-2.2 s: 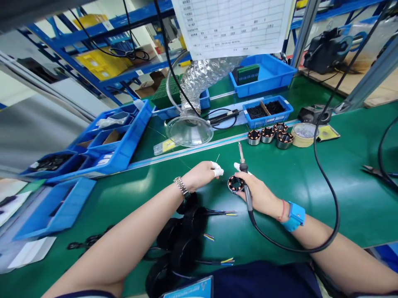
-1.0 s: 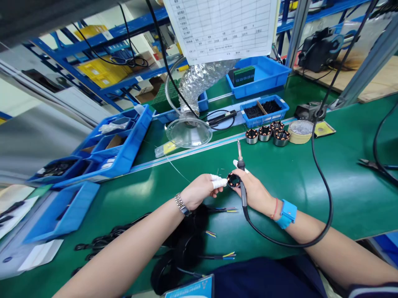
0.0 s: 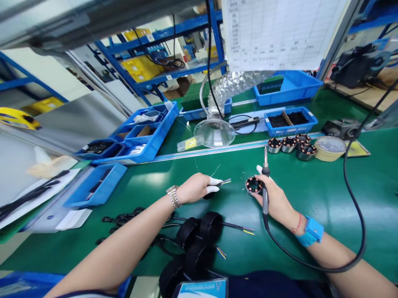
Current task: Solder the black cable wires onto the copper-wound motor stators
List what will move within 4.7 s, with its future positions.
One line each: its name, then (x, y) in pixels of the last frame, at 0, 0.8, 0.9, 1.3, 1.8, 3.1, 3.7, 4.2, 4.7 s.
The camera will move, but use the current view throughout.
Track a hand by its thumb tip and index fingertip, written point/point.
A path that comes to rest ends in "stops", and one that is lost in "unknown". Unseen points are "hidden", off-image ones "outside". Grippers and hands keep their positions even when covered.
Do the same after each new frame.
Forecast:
grey soldering iron: (266, 189) (247, 192) (247, 191) (247, 192) (247, 192) (242, 194) (241, 189) (256, 178) (266, 188)
copper-wound motor stator: (254, 185) hidden hidden hidden hidden hidden hidden (244, 188) (251, 190)
black cable with round cap: (208, 192) (198, 197) (199, 196) (203, 197) (201, 200) (200, 201) (201, 200) (205, 198) (209, 196)
thin solder wire: (198, 169) (200, 172) (202, 171) (203, 169) (201, 171) (200, 166) (200, 166) (200, 162) (205, 160)
left hand: (220, 193)/(225, 189) (218, 190)/(223, 181) (222, 193)/(227, 187) (227, 193)/(229, 196) (226, 194)/(223, 200) (225, 187)/(224, 192) (225, 187)/(225, 191) (227, 184)/(228, 188) (231, 180)/(232, 184)
right hand: (255, 193)/(256, 178) (234, 192)/(234, 184) (234, 193)/(234, 184) (234, 194)/(234, 183) (236, 192)/(233, 183) (232, 194)/(226, 187) (232, 187)/(228, 179) (244, 184)/(244, 172) (254, 193)/(253, 179)

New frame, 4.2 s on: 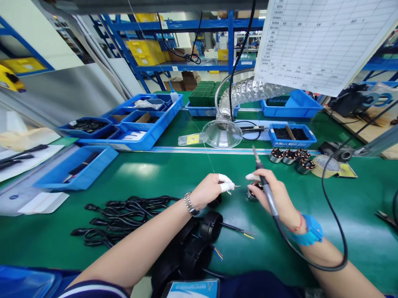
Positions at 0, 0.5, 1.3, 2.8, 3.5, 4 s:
grey soldering iron: (266, 185) (271, 196) (273, 182) (288, 187) stops
left hand: (234, 187)/(234, 191) (237, 183)/(237, 188) (240, 181)/(237, 186) stops
right hand: (253, 189)/(253, 178) (258, 200)/(259, 185) (259, 180)/(260, 174) (273, 183)/(270, 181) stops

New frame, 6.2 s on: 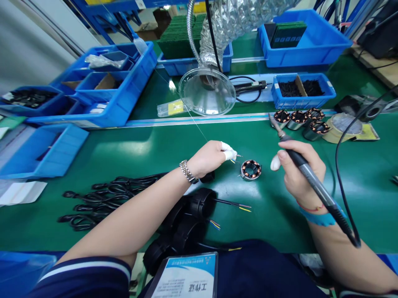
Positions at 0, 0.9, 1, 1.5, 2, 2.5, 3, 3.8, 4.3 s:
grey soldering iron: (302, 166) (249, 174) (250, 173) (258, 165) (266, 165) (264, 164) (255, 168) (301, 184) (297, 180)
black cable with round cap: (208, 175) (201, 178) (201, 178) (202, 182) (203, 182) (203, 180) (203, 180) (202, 181) (204, 177)
thin solder wire: (200, 130) (189, 131) (183, 130) (184, 133) (181, 134) (184, 133) (186, 131) (191, 136) (194, 135)
left hand: (236, 155)/(234, 162) (224, 161)/(226, 163) (219, 161)/(221, 163) (231, 165)/(235, 163) (232, 161)/(230, 168) (234, 164)/(234, 166) (227, 159)/(230, 163) stops
right hand: (279, 154)/(278, 144) (238, 170)/(229, 161) (238, 169)/(231, 160) (237, 166)/(242, 146) (242, 165)/(251, 144) (241, 161)/(245, 147) (242, 166)/(240, 153) (275, 176)/(268, 168) (272, 174)/(265, 169)

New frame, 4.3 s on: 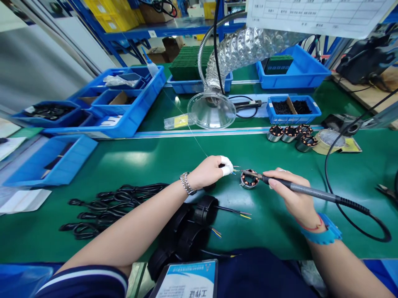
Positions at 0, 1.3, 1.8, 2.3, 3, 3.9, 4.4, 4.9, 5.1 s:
grey soldering iron: (290, 185) (286, 185) (286, 186) (290, 184) (293, 185) (247, 180) (259, 178) (260, 178) (264, 181)
black cable with round cap: (208, 185) (209, 184) (209, 184) (209, 184) (210, 185) (208, 188) (206, 193) stops
thin solder wire: (200, 147) (201, 146) (201, 146) (201, 146) (202, 146) (199, 147) (190, 151) (192, 151) (198, 148)
left hand: (231, 170)/(232, 174) (230, 170)/(232, 174) (231, 170)/(233, 173) (231, 171)/(233, 174) (232, 171)/(233, 175) (234, 172)/(233, 176) (234, 176)/(233, 177) (235, 179)/(239, 179) (234, 175)/(234, 179)
right hand: (269, 181)/(263, 176) (265, 181)/(259, 176) (266, 181)/(260, 177) (270, 179)/(265, 174) (273, 177)/(273, 165) (241, 178)/(233, 172) (240, 179)/(244, 163) (241, 178)/(244, 165) (247, 181)/(247, 170)

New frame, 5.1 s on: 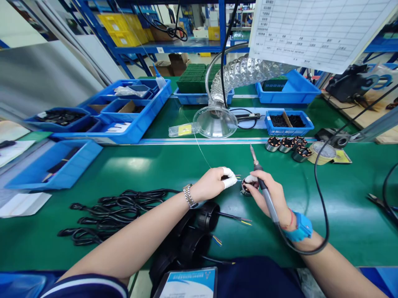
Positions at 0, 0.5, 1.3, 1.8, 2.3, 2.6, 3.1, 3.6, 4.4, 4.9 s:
grey soldering iron: (264, 187) (258, 186) (297, 195) (291, 194) (290, 194) (295, 194) (306, 194) (286, 195) (264, 197) (277, 180)
copper-wound motor stator: (248, 187) (247, 186) (250, 186) (250, 186) (250, 186) (250, 186) (250, 186) (250, 186) (250, 187) (266, 202)
black cable with round cap: (210, 196) (209, 197) (211, 197) (210, 197) (210, 197) (210, 197) (211, 197) (212, 198) (214, 190) (200, 198)
left hand: (236, 182)/(236, 185) (236, 183)/(234, 188) (237, 185)/(235, 190) (237, 185)/(235, 189) (236, 185)/(236, 189) (236, 185)/(235, 189) (237, 185)/(235, 190) (237, 185)/(235, 190) (227, 170)/(230, 163) (228, 185)/(223, 192)
right hand: (248, 188)/(248, 177) (247, 186)/(245, 174) (276, 190)/(269, 188) (272, 191)/(266, 189) (272, 191)/(265, 188) (274, 190)/(269, 188) (285, 189)/(280, 185) unknown

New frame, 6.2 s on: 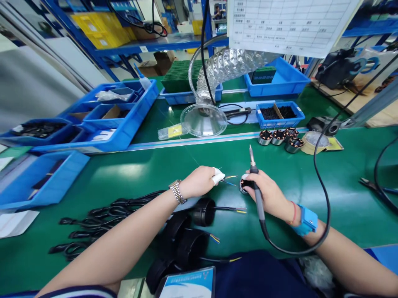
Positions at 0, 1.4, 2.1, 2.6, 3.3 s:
grey soldering iron: (256, 187) (253, 184) (253, 178) (250, 176) (248, 181)
black cable with round cap: (198, 194) (204, 181) (202, 182) (202, 181) (200, 186)
thin solder wire: (195, 161) (200, 155) (198, 154) (198, 153) (193, 157)
left hand: (222, 177)/(218, 187) (233, 186)/(235, 185) (231, 180)/(233, 184) (233, 179)/(236, 182) (230, 182)/(228, 186)
right hand: (248, 190)/(244, 182) (246, 183)/(242, 182) (241, 179)/(241, 168) (241, 177)/(240, 169) (244, 183)/(238, 175)

